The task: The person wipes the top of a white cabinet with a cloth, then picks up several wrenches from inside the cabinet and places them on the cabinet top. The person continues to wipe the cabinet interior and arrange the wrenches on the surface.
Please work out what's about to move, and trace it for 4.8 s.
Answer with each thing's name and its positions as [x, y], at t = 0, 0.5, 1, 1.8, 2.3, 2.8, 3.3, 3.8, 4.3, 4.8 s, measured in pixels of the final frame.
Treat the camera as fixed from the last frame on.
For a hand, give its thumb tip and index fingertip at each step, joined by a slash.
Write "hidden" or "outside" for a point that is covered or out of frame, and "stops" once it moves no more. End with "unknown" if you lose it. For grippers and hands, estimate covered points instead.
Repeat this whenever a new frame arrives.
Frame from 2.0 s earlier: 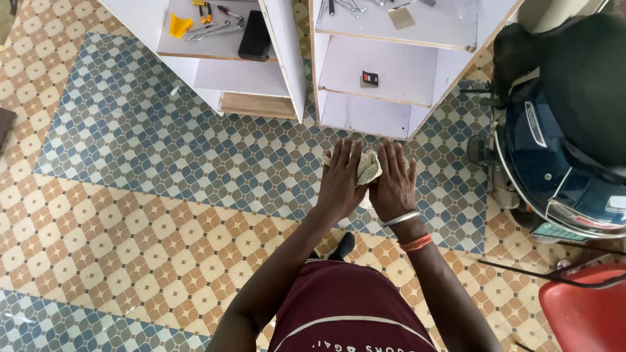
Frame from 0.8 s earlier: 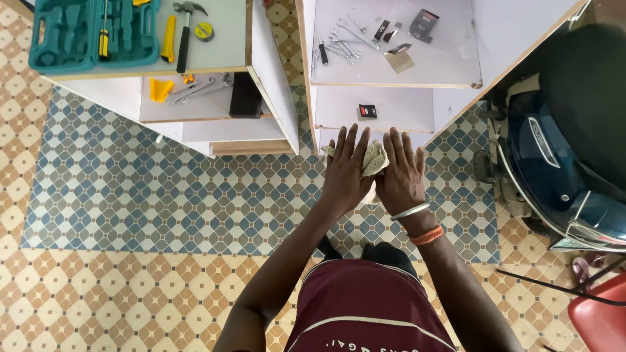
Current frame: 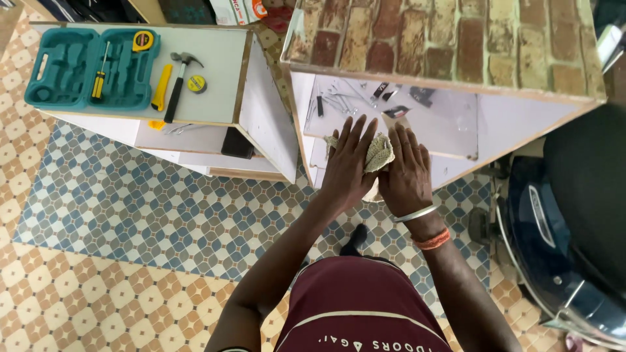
beige woven cloth: [378, 154] [391, 97] [375, 9] [346, 10] outside outside outside outside [545, 1] [455, 25]
left hand: [377, 166]/[373, 119] [384, 58]/[388, 48] [382, 9]/outside [299, 8]/[301, 0] [302, 4]/outside [319, 21]/[310, 7] [339, 33]/[331, 13] [354, 49]/[344, 32] [356, 41]/[349, 26] [359, 46]/[352, 31]
right hand: [385, 168]/[395, 128] [385, 101]/[415, 50] [389, 3]/outside [337, 47]/[336, 15] [296, 26]/outside outside outside outside [519, 12]/outside [420, 60]/[445, 29]

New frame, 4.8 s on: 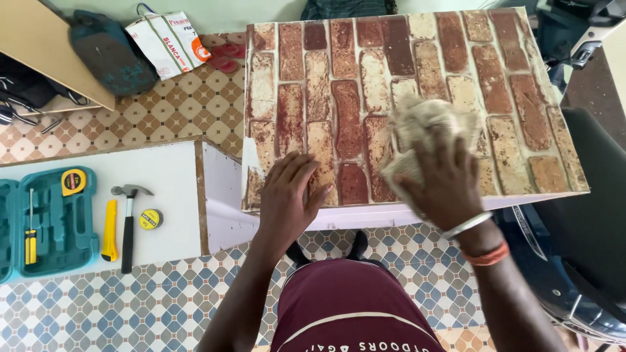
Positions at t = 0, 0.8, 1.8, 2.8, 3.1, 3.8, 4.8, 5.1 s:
beige woven cloth: [428, 137] [391, 139] [276, 154] [525, 139] [525, 113] [429, 41] [262, 121] [277, 151]
left hand: [327, 185]/[315, 164] [287, 195]/[279, 177] [275, 194]/[266, 177] [328, 182]/[324, 170] [325, 180]/[320, 170] [340, 184]/[328, 164] [328, 209]/[323, 193] [339, 216]/[330, 214]
right hand: [397, 179]/[418, 136] [365, 180]/[386, 130] [269, 209]/[270, 164] [505, 156]/[527, 127] [508, 119]/[529, 87] [411, 61]/[422, 24] [266, 170]/[252, 125] [305, 207]/[275, 167]

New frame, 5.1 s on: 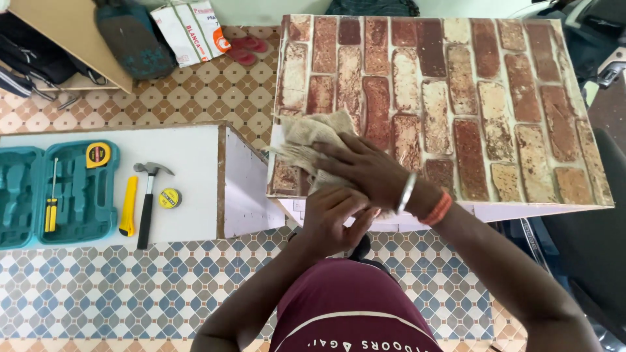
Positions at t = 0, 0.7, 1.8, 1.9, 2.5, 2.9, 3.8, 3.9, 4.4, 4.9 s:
beige woven cloth: [315, 142] [410, 124] [532, 99] [513, 96] [369, 115] [294, 127] [265, 175] [276, 179] [328, 143] [309, 161]
left hand: [376, 210]/[366, 207] [419, 190]/[402, 137] [530, 166]/[514, 122] [518, 164]/[501, 119] [383, 181]/[362, 142] [310, 192]/[289, 155] [294, 229]/[279, 209] [307, 233]/[292, 209] [318, 205]/[307, 172] [301, 211]/[292, 194]
right hand: [338, 200]/[313, 157] [401, 173]/[401, 128] [512, 152]/[513, 102] [495, 152]/[493, 105] [366, 163]/[357, 120] [295, 173]/[287, 135] [269, 221]/[264, 196] [281, 223]/[278, 203] [306, 184]/[322, 143] [293, 210]/[298, 168]

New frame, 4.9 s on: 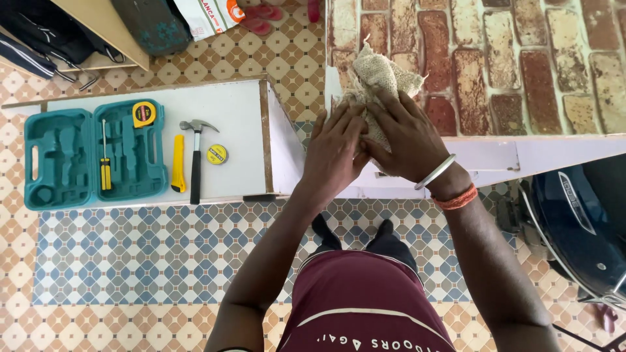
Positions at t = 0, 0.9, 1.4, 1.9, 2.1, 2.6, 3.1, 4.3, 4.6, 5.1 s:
beige woven cloth: [381, 93] [472, 122] [548, 129] [607, 117] [605, 119] [601, 135] [576, 159] [424, 112] [399, 76] [392, 84]
left hand: [367, 149]/[361, 130] [452, 176]/[453, 146] [524, 174]/[537, 137] [546, 160]/[586, 126] [548, 162]/[583, 133] [544, 180]/[571, 150] [543, 213]/[562, 182] [403, 127]/[413, 83] [370, 116]/[376, 77] [375, 141]/[378, 103]
right hand: [363, 145]/[369, 101] [460, 167]/[464, 137] [540, 165]/[545, 140] [577, 157]/[612, 123] [590, 156]/[603, 133] [595, 170]/[602, 152] [562, 194]/[569, 171] [432, 101]/[438, 69] [378, 115]/[394, 68] [381, 129]/[382, 98]

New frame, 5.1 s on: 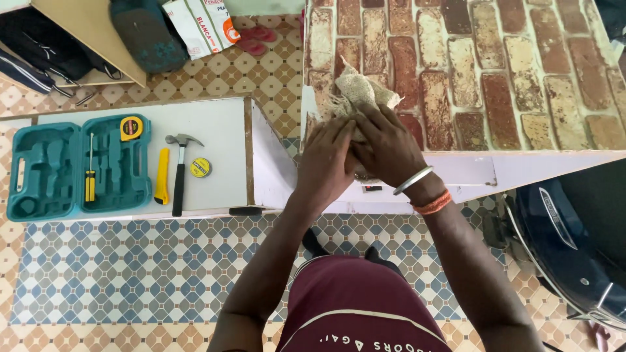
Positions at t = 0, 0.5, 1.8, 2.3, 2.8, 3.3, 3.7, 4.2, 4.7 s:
beige woven cloth: [360, 103] [433, 117] [602, 121] [624, 127] [558, 171] [386, 218] [287, 214] [206, 161] [222, 149]
left hand: [348, 156]/[349, 121] [426, 171]/[433, 139] [578, 185]/[608, 144] [591, 193]/[618, 151] [548, 220]/[569, 188] [408, 245]/[393, 203] [279, 230]/[266, 205] [199, 191]/[174, 174] [211, 195]/[202, 177]
right hand: [353, 144]/[352, 116] [432, 159]/[439, 132] [616, 167]/outside outside [567, 201]/[573, 186] [393, 218]/[394, 201] [282, 238]/[276, 199] [208, 185]/[197, 155] [211, 182]/[206, 155]

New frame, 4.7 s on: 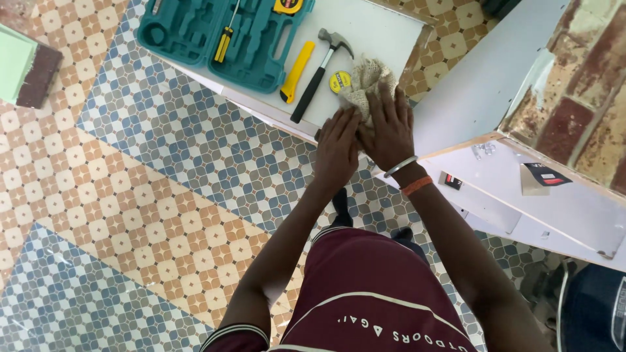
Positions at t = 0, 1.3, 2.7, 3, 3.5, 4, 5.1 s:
beige woven cloth: [368, 88] [355, 102] [372, 126] [411, 183] [467, 187] [461, 186] [475, 203]
left hand: [353, 139]/[357, 115] [464, 176]/[460, 154] [389, 170]/[390, 162] [442, 225]/[445, 213] [471, 183]/[470, 173] [471, 175]/[468, 165] [487, 194]/[503, 188]
right hand: [357, 125]/[370, 91] [484, 162]/[491, 161] [425, 168]/[428, 155] [455, 205]/[441, 181] [504, 168]/[517, 164] [481, 175]/[491, 175] [514, 225]/[533, 206]

